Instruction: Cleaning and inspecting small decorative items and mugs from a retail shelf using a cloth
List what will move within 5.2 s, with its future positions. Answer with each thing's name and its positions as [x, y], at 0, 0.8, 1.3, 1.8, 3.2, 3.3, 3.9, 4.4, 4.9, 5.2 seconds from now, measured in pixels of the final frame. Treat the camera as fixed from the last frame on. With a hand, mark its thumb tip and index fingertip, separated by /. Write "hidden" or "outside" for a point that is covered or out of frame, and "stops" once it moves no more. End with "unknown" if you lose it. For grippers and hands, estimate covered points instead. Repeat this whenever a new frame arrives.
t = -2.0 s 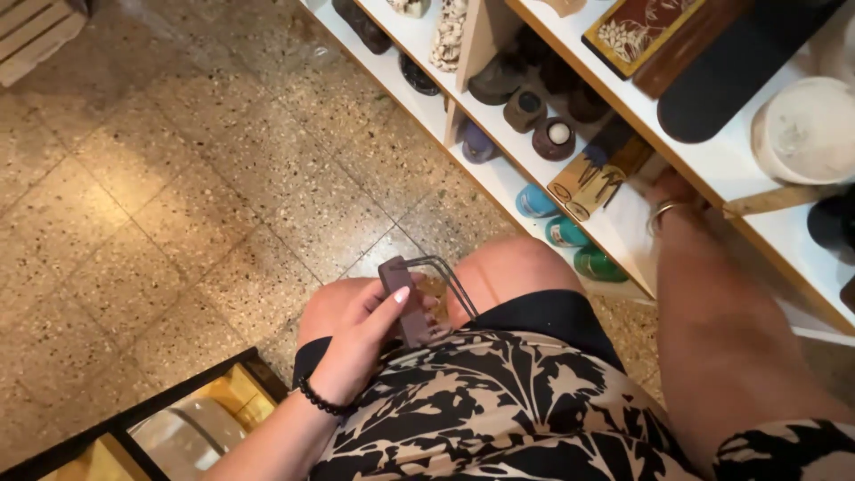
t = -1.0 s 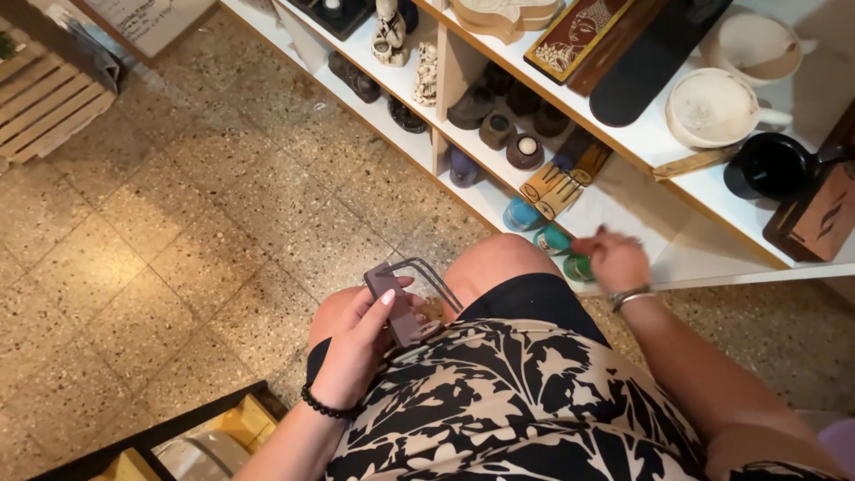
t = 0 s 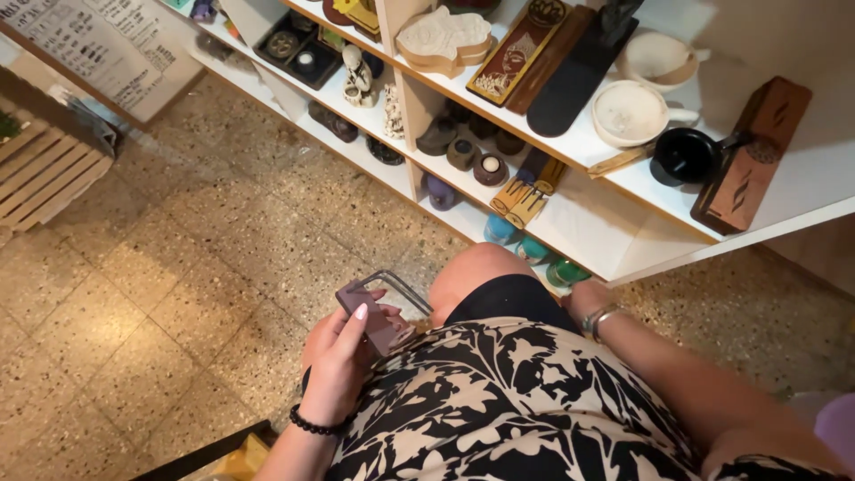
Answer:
purple incense holder with wire rails: [370, 317] [385, 305] [388, 302] [392, 317] [411, 305] [404, 304] [382, 331] [379, 360] [375, 352] [367, 377]
red cleaning cloth: [568, 303] [628, 231] [705, 271] [790, 315] [650, 330] [658, 328] [518, 307] [372, 399] [380, 371] [366, 331]
left hand: [364, 306]/[385, 295] [381, 295]/[402, 300] [384, 292]/[400, 283] [390, 308]/[404, 296] [390, 295]/[422, 280] [380, 297]/[420, 281] [323, 323]/[396, 300] [289, 361]/[377, 303] [291, 348]/[390, 302] [287, 352]/[386, 301]
right hand: [567, 299]/[575, 307] [557, 239]/[610, 206] [595, 307]/[563, 277] [785, 314]/[810, 313] [675, 297]/[690, 307] [653, 301]/[666, 312] [548, 282]/[536, 257] [404, 432]/[363, 414] [416, 400]/[359, 398] [409, 385]/[344, 370]

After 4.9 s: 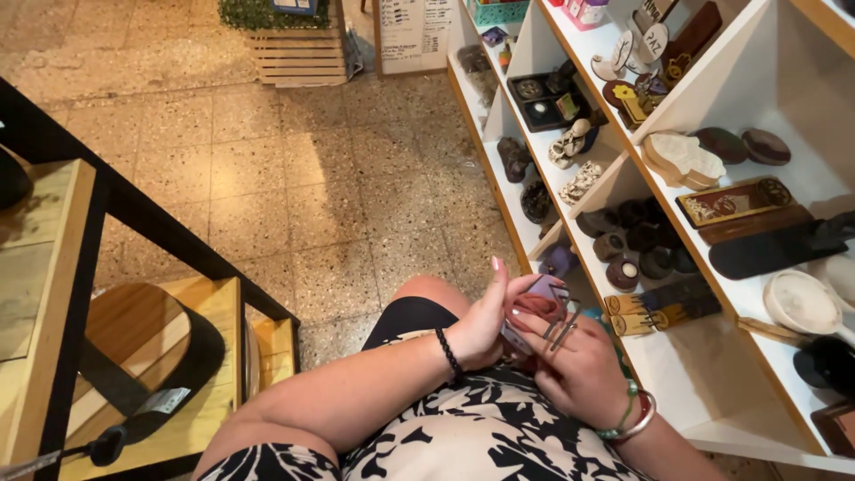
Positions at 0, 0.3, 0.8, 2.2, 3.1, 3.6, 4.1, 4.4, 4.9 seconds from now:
purple incense holder with wire rails: [537, 307] [521, 318] [536, 301] [546, 333] [541, 349] [539, 338] [536, 372] [537, 324] [536, 343]
red cleaning cloth: [534, 321] [544, 289] [532, 339] [606, 313] [614, 353] [620, 349] [591, 360] [631, 335] [575, 329]
left hand: [496, 260]/[565, 286] [501, 259]/[562, 284] [492, 259]/[561, 281] [550, 331]/[562, 322] [544, 346]/[560, 336] [546, 337]/[567, 331] [538, 363]/[569, 348] [541, 322]/[556, 308] [543, 330]/[557, 311]
right hand: [537, 361]/[513, 324] [536, 349]/[517, 300] [544, 381]/[518, 332] [612, 345]/[599, 315] [629, 352]/[607, 331] [628, 360]/[604, 352] [601, 365]/[567, 321] [629, 352]/[628, 309] [581, 364]/[569, 328]

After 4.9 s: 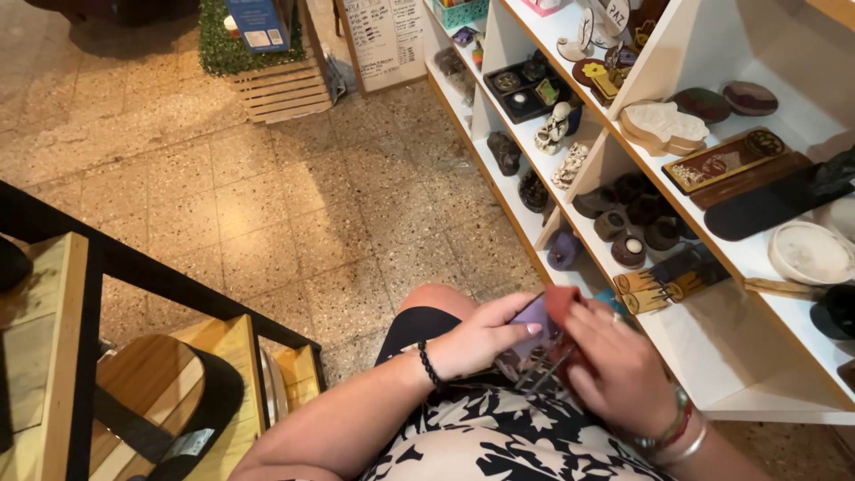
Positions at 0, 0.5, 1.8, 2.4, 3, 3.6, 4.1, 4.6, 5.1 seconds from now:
purple incense holder with wire rails: [532, 339] [526, 318] [533, 329] [538, 344] [529, 303] [489, 276] [505, 290] [507, 295] [503, 288]
red cleaning cloth: [564, 321] [591, 328] [585, 318] [606, 311] [532, 354] [571, 337] [545, 341] [547, 334] [531, 338]
left hand: [536, 326]/[549, 304] [525, 311]/[540, 290] [531, 319]/[543, 295] [539, 334]/[556, 319] [506, 281]/[548, 277] [459, 253]/[509, 249] [485, 266]/[524, 267] [490, 270]/[527, 275] [478, 263]/[515, 267]
right hand: [575, 355]/[557, 321] [599, 343]/[586, 303] [598, 322]/[582, 291] [610, 326]/[586, 291] [548, 385]/[513, 343] [575, 356]/[553, 322] [559, 362]/[540, 340] [552, 362]/[541, 345] [543, 373]/[516, 355]

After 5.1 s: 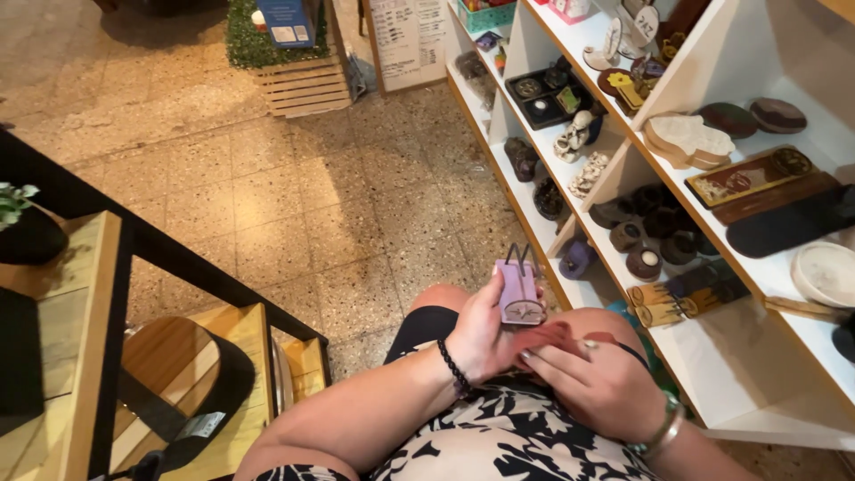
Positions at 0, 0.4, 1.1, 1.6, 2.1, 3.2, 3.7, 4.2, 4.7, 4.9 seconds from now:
purple incense holder with wire rails: [520, 293] [529, 305] [531, 299] [531, 291] [539, 306] [721, 396] [730, 393] [746, 401] stops
red cleaning cloth: [548, 343] [597, 348] [546, 329] [564, 344] [587, 345] [680, 436] outside [742, 473] [669, 374] [643, 338]
left hand: [497, 267]/[533, 272] [503, 282]/[550, 267] [507, 279]/[552, 283] [509, 275]/[548, 269] [516, 288]/[534, 287] unknown
right hand: [558, 379]/[532, 359] [598, 378]/[596, 354] [547, 376]/[538, 344] [578, 381]/[557, 356] [557, 361]/[560, 344] [701, 401]/[701, 416] [690, 424]/[705, 389] [702, 411]/[719, 398] [650, 325]/[652, 321] [655, 321]/[649, 322]

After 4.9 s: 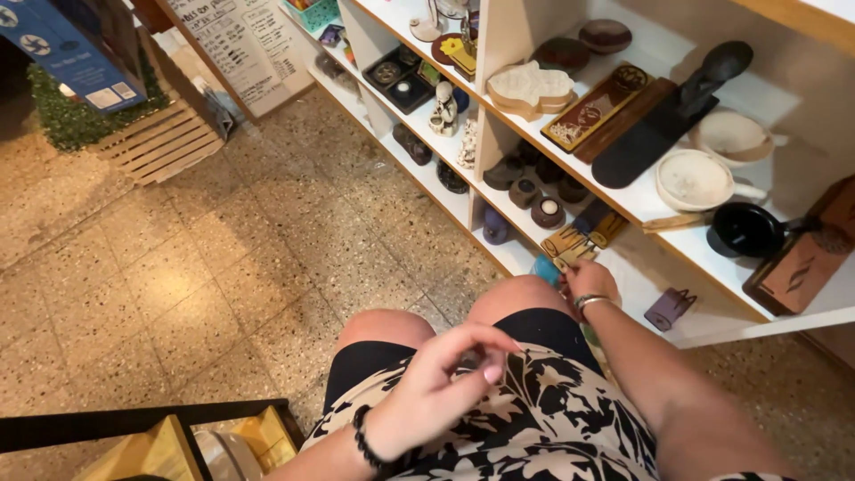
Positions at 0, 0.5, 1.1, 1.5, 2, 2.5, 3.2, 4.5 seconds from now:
red cleaning cloth: [566, 287] [553, 334] [437, 350] [413, 358] [375, 339] [400, 352] [413, 311] [478, 377]
yellow incense holder with wire rails: [574, 254] [513, 292] [428, 333] [433, 323] [396, 317] [405, 319] [394, 347] [436, 356]
left hand: [499, 365]/[517, 348] [462, 290]/[487, 287] [397, 291]/[453, 275] [404, 298]/[444, 276] [339, 305]/[406, 279] [344, 297]/[417, 280] [368, 317]/[417, 290] [425, 350]/[439, 330]
right hand: [571, 268]/[567, 269] [539, 313]/[530, 305] [450, 361]/[433, 335] [439, 414]/[411, 381] [396, 386]/[363, 365] [422, 393]/[397, 367] [436, 365]/[407, 324] [483, 361]/[463, 349]

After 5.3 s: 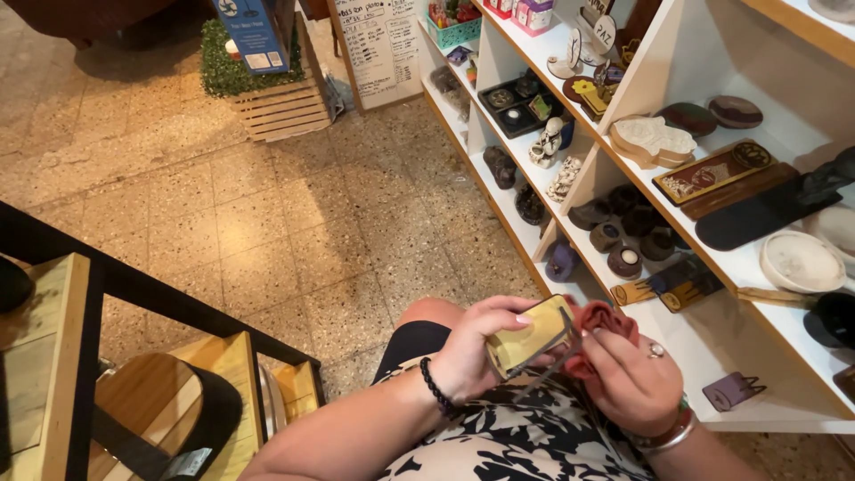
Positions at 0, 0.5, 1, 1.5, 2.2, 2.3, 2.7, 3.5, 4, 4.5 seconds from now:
red cleaning cloth: [600, 334] [591, 339] [592, 363] [578, 341] [604, 338] [603, 324] [609, 317] [616, 329] [600, 349] [612, 327]
yellow incense holder with wire rails: [532, 335] [534, 334] [538, 355] [542, 304] [540, 310] [545, 313] [546, 324] [552, 363] [560, 324] [524, 311]
left hand: [525, 324]/[540, 308] [530, 321]/[537, 304] [526, 312]/[554, 335] [526, 305]/[544, 312] [530, 308]/[547, 317] [537, 314]/[552, 320] [538, 320]/[553, 326] [546, 351]/[541, 361] [506, 308]/[565, 302] [538, 343]/[534, 293]
right hand: [581, 364]/[587, 339] [587, 353]/[587, 330] [586, 359]/[575, 351] [569, 358]/[568, 342] [596, 349]/[607, 322] [599, 336]/[601, 313] [614, 318]/[608, 296] [634, 311]/[613, 298] [582, 364]/[599, 303] [628, 327]/[637, 299]

